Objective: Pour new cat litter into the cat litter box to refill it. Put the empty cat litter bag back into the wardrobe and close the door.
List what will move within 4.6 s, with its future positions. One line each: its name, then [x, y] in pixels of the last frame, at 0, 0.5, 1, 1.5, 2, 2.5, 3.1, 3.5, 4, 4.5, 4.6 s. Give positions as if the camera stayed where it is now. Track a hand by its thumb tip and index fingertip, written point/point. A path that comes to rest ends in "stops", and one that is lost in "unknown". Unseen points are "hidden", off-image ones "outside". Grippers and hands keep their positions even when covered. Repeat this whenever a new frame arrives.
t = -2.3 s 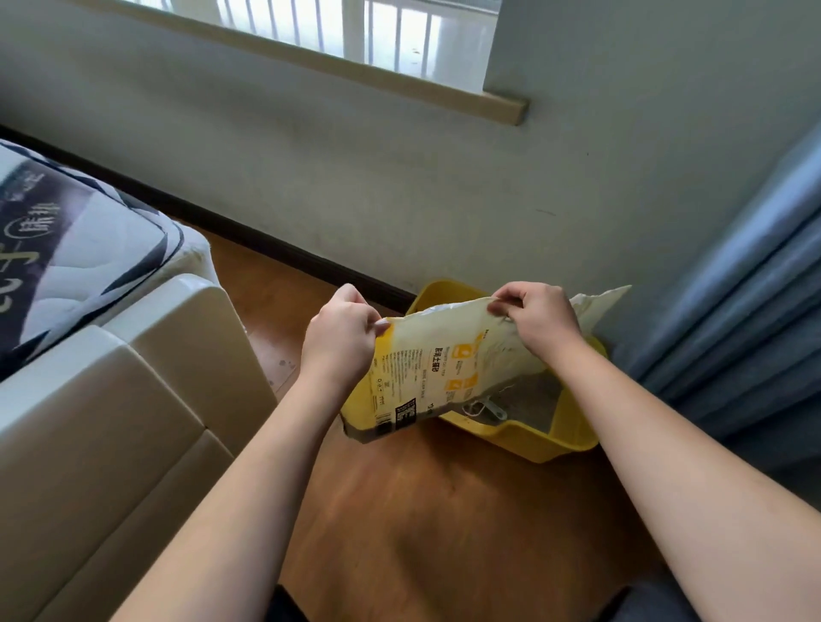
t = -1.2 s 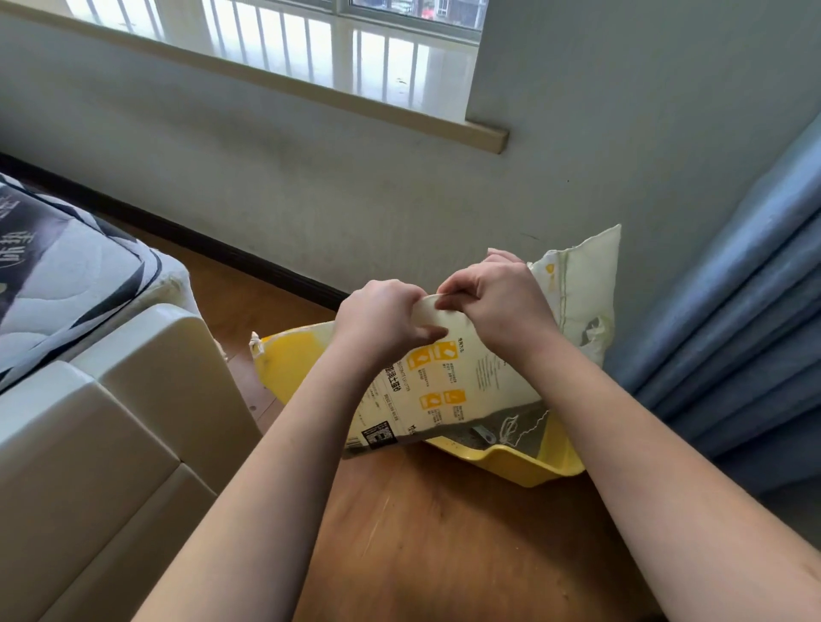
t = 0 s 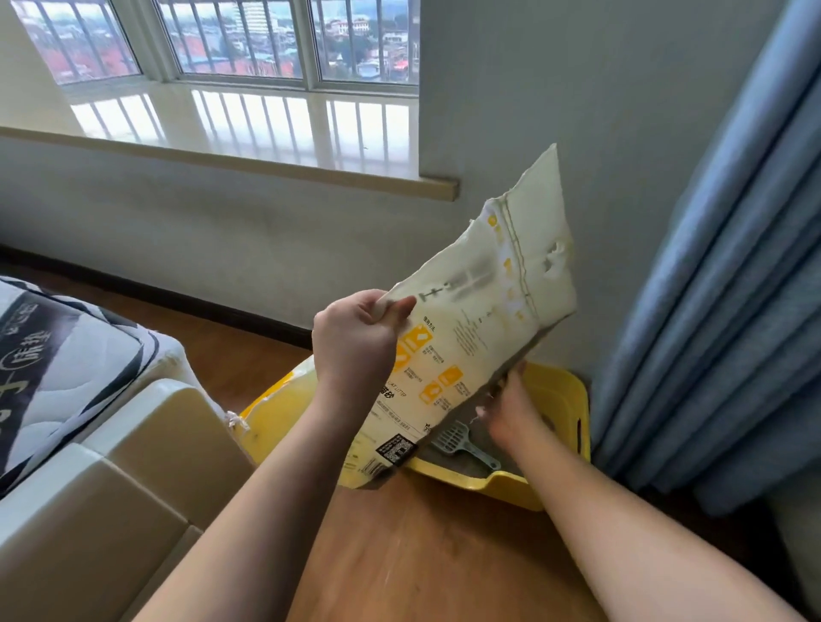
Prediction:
white and yellow cat litter bag: [436, 340] [415, 331] [404, 333] [403, 339] [400, 357] [391, 361] [385, 208] hidden hidden hidden hidden
left hand: [409, 291]/[410, 316] [348, 328]/[349, 342] [324, 350]/[324, 362] [331, 365]/[329, 367] [303, 307]/[279, 288] [332, 312]/[315, 297] [287, 84]/[270, 76] unknown
right hand: [516, 355]/[478, 364] [509, 323]/[496, 324] [497, 318]/[491, 313] [511, 304]/[502, 299] [496, 302]/[499, 300] [477, 313]/[467, 320] [531, 222]/[525, 215] outside unknown

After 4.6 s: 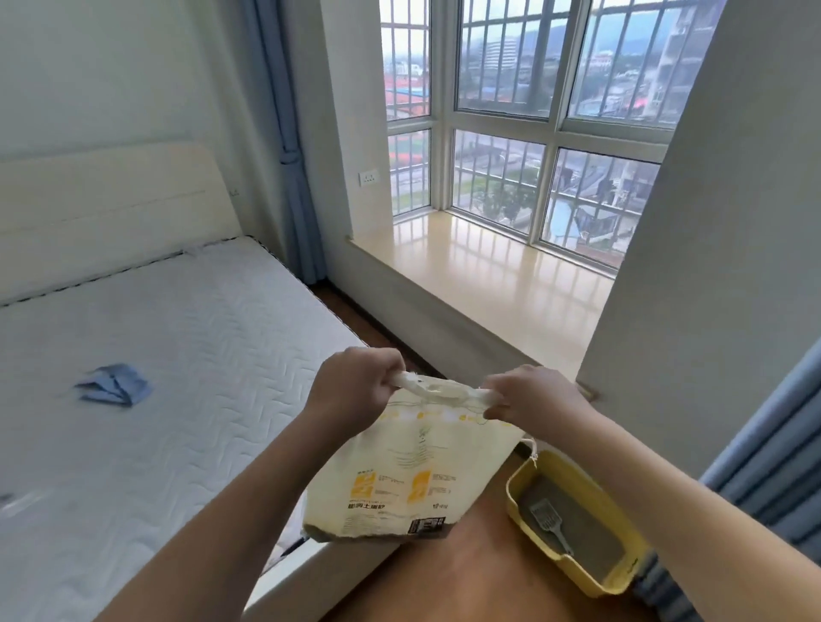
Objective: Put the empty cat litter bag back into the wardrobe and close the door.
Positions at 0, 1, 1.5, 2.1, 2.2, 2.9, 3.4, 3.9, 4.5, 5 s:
white and yellow cat litter bag: [405, 457] outside outside outside outside hidden outside outside outside outside
left hand: [399, 375]/[399, 376] outside unknown
right hand: [484, 408]/[494, 408] outside unknown

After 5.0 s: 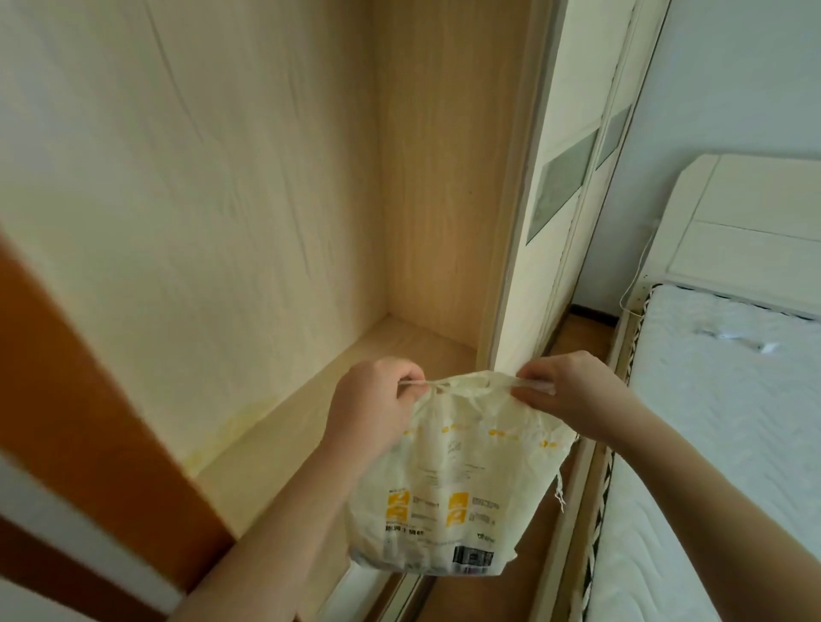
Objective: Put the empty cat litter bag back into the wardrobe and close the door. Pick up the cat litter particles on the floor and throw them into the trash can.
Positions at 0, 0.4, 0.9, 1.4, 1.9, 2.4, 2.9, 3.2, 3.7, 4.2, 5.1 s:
white and yellow cat litter bag: [446, 476] [434, 454] [411, 418] [373, 402] [371, 401] [376, 398] [353, 379] [353, 379] [353, 379] hidden hidden
left hand: [425, 381]/[426, 382] [418, 346]/[418, 343] [393, 315]/[393, 313] [358, 298]/[357, 296] [354, 300]/[354, 296] [367, 305]/[365, 289] [452, 309]/[440, 311] [519, 338]/[510, 333] [686, 421]/[702, 407] outside outside
right hand: [511, 389]/[514, 387] [483, 341]/[487, 344] [446, 316]/[452, 322] [402, 303]/[404, 308] [396, 303]/[396, 308] [399, 313]/[405, 309] [469, 328]/[475, 324] [535, 349]/[546, 348] [714, 473]/[731, 481] outside unknown

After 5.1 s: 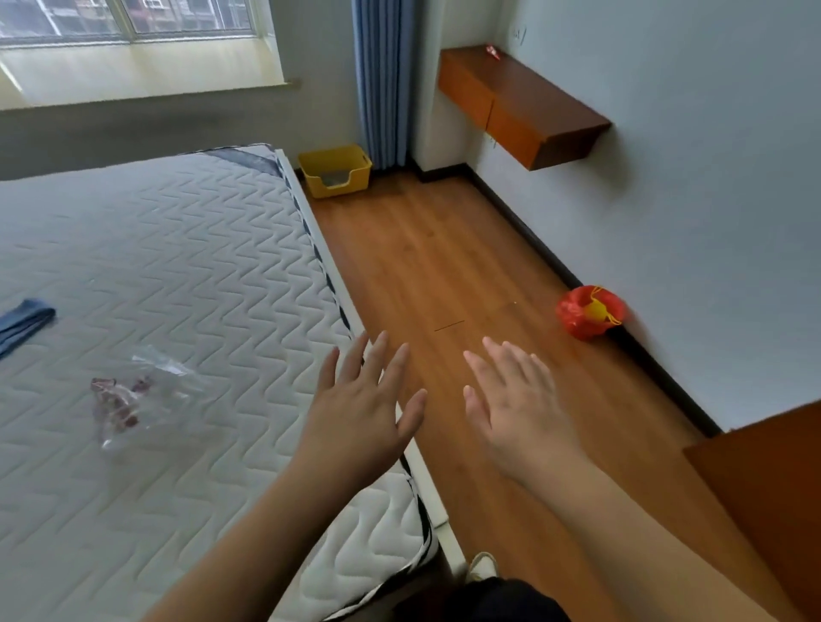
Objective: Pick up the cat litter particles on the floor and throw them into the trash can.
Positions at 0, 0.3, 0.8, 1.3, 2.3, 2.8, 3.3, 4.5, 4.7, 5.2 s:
left hand: [424, 389]/[406, 338] [470, 359]/[449, 308] [549, 270]/[517, 255] [604, 205]/[575, 191] [476, 119]/[461, 105] [455, 71]/[443, 71] [412, 53]/[404, 53] [387, 39]/[380, 42] [379, 51]/[373, 53] [376, 101]/[369, 100]
right hand: [469, 383]/[467, 347] [506, 348]/[500, 317] [576, 262]/[558, 245] [616, 213]/[597, 200] [488, 104]/[474, 106] [474, 68]/[464, 70] [426, 60]/[420, 56] [402, 47]/[399, 46] [395, 58]/[392, 57] [382, 103]/[381, 102]

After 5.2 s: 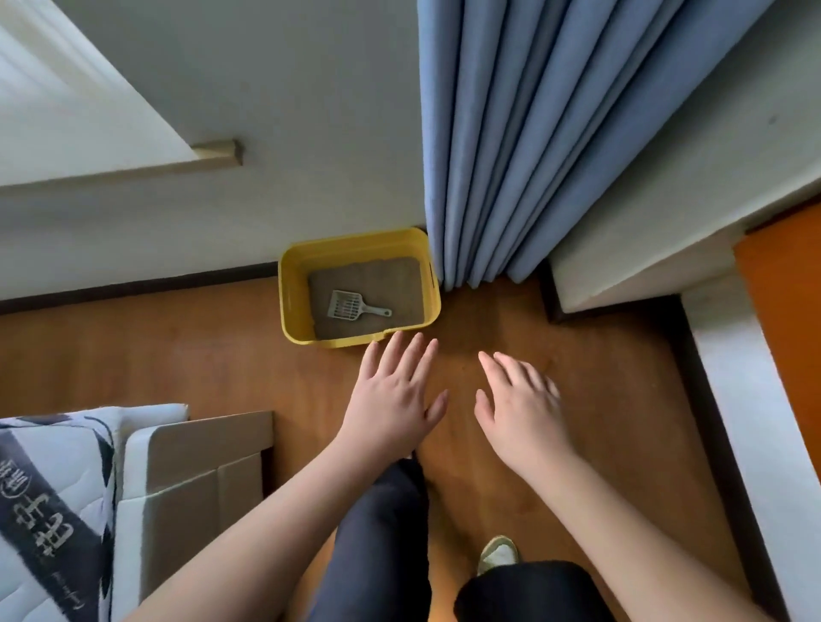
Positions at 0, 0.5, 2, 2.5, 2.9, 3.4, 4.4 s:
left hand: [454, 388]/[435, 337] [455, 379]/[453, 346] [418, 364]/[431, 370] [401, 363]/[423, 370] [394, 365]/[416, 371] [401, 364]/[422, 372] [406, 363]/[426, 371]
right hand: [476, 388]/[482, 348] [466, 373]/[471, 349] [433, 369]/[432, 369] [447, 362]/[447, 359] [445, 362]/[446, 362] stops

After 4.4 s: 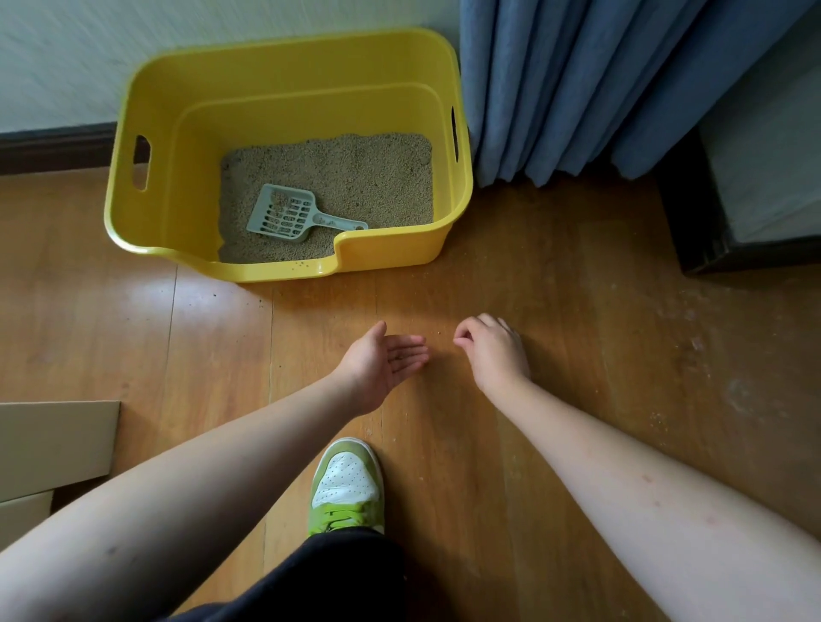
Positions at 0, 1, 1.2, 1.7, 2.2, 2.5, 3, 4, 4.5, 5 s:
small gray cat litter particles: hidden hidden hidden [399, 378] [392, 369] [373, 371] [364, 366] [422, 366] [420, 362] [407, 355]
left hand: [383, 325]/[424, 346] [404, 345]/[441, 364] [401, 344]/[437, 364] [385, 346]/[423, 364] [375, 339]/[416, 357] [356, 342]/[398, 357] [347, 338]/[389, 352] [413, 343]/[450, 356] [412, 339]/[449, 354] [400, 334]/[438, 346]
right hand: [460, 332]/[458, 332] [481, 366]/[483, 355] [480, 360]/[482, 354] [477, 331]/[477, 332] [482, 341]/[472, 336] [450, 321]/[451, 328] [439, 324]/[440, 327] [520, 338]/[523, 349] [500, 330]/[504, 316] [505, 307]/[506, 304]

